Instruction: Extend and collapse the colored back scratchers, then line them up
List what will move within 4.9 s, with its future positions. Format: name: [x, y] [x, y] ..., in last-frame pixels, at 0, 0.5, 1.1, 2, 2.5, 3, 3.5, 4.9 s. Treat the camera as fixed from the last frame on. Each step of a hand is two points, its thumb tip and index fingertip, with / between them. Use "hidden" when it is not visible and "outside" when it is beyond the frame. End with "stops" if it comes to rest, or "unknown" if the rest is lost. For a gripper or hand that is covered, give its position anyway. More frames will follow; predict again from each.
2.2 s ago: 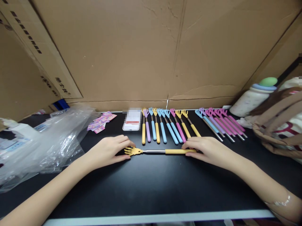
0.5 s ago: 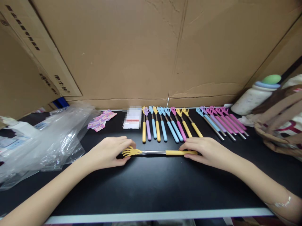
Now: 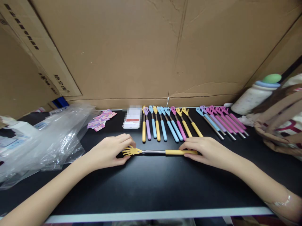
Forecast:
yellow back scratcher: [160, 152] [160, 152] [161, 152] [161, 151] [172, 130] [204, 109] [205, 120] [204, 126]
left hand: [127, 154]/[133, 149] [127, 154]/[134, 149] [128, 154]/[133, 150] [132, 159]/[134, 149] [129, 152]/[131, 143] [127, 150]/[132, 146] stops
right hand: [186, 154]/[182, 153] [186, 153]/[182, 153] [185, 152]/[183, 152] [183, 151]/[181, 150] [195, 133]/[193, 131] [208, 123]/[211, 122] [215, 130]/[216, 129] [208, 133]/[210, 130]

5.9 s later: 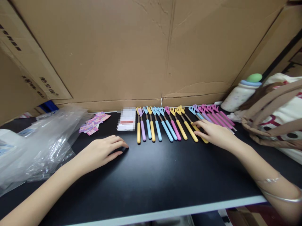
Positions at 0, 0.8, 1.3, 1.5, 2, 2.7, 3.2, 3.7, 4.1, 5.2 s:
yellow back scratcher: [193, 125] [190, 124] [189, 123] stops
blue back scratcher claw with metal rod: [198, 116] [198, 116] [198, 116] [198, 116] [198, 116] [198, 120] [195, 122] [196, 116] [155, 124] [148, 152]
blue handle sleeve: [201, 117] [201, 117] [201, 117] [201, 117] [201, 117] [199, 120] [199, 124] [200, 121] [167, 128] [165, 143]
right hand: [194, 130]/[193, 126] [190, 133]/[186, 126] [190, 131]/[186, 125] [196, 126]/[192, 122] [204, 124]/[205, 123] [200, 127]/[202, 124] [201, 128]/[200, 124] [201, 123]/[199, 121] [186, 135]/[181, 137] [178, 147]/[175, 149]

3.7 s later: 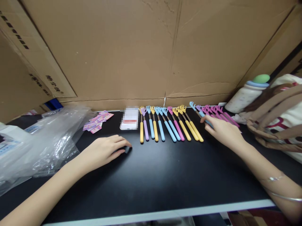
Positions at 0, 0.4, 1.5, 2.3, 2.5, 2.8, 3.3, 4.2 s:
blue back scratcher claw with metal rod: [203, 117] [167, 125] [151, 152] [144, 151] [142, 152] [142, 152] [140, 150] [136, 137]
blue handle sleeve: [208, 122] [181, 129] [174, 143] [177, 143] [177, 144] [178, 144] [178, 142] [175, 125]
left hand: [124, 150]/[130, 148] [126, 149]/[132, 151] [128, 153]/[133, 152] [128, 153]/[131, 151] [125, 153]/[127, 152] [131, 154]/[133, 150] [129, 148]/[130, 148] [126, 139]/[130, 137]
right hand: [205, 124]/[202, 122] [189, 136]/[184, 138] [182, 147]/[178, 150] [187, 145]/[178, 142] [187, 145]/[179, 143] [187, 145]/[179, 142] [187, 144]/[179, 141] [182, 128]/[175, 123]

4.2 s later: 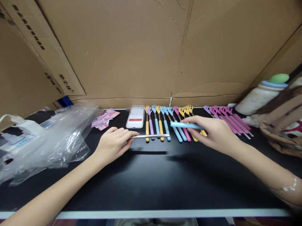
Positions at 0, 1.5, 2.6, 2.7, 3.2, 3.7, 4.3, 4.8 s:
blue handle sleeve: [186, 126] [180, 137] [180, 137] [180, 137] [178, 141] [179, 143] [181, 139] [186, 135]
left hand: [133, 137]/[137, 135] [132, 137]/[136, 134] [128, 135]/[136, 131] [128, 135]/[136, 130] [128, 135]/[137, 131] [130, 136]/[136, 132] [127, 131]/[131, 125] [129, 130]/[128, 130]
right hand: [190, 129]/[183, 124] [184, 138]/[180, 136] [182, 138]/[177, 136] [182, 138]/[177, 136] [180, 141]/[177, 141] [178, 144]/[176, 142] [179, 142]/[176, 139] [184, 138]/[180, 135]

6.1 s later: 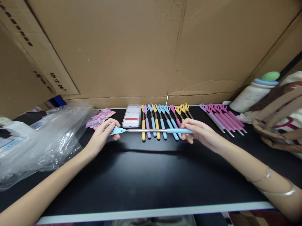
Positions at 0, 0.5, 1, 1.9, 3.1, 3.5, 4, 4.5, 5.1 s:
blue back scratcher claw with metal rod: [143, 131] [141, 131] [141, 132] [141, 132] [142, 138] [142, 143] [143, 138] [147, 135] [147, 137]
blue handle sleeve: [181, 131] [180, 131] [181, 132] [180, 134] [178, 139] [178, 144] [178, 141] [179, 132] [177, 136]
left hand: [119, 122]/[118, 127] [113, 125]/[115, 127] [115, 126]/[117, 128] [118, 124]/[118, 126] [124, 135]/[122, 131] [123, 139]/[122, 138] [126, 134]/[124, 132] [130, 140]/[129, 135] [128, 139]/[128, 136]
right hand: [183, 125]/[182, 129] [182, 125]/[181, 127] [182, 125]/[182, 129] [179, 133]/[177, 131] [179, 138]/[178, 139] [179, 139]/[176, 142] [175, 143]/[172, 139] [179, 133]/[178, 131] [177, 136]/[176, 135]

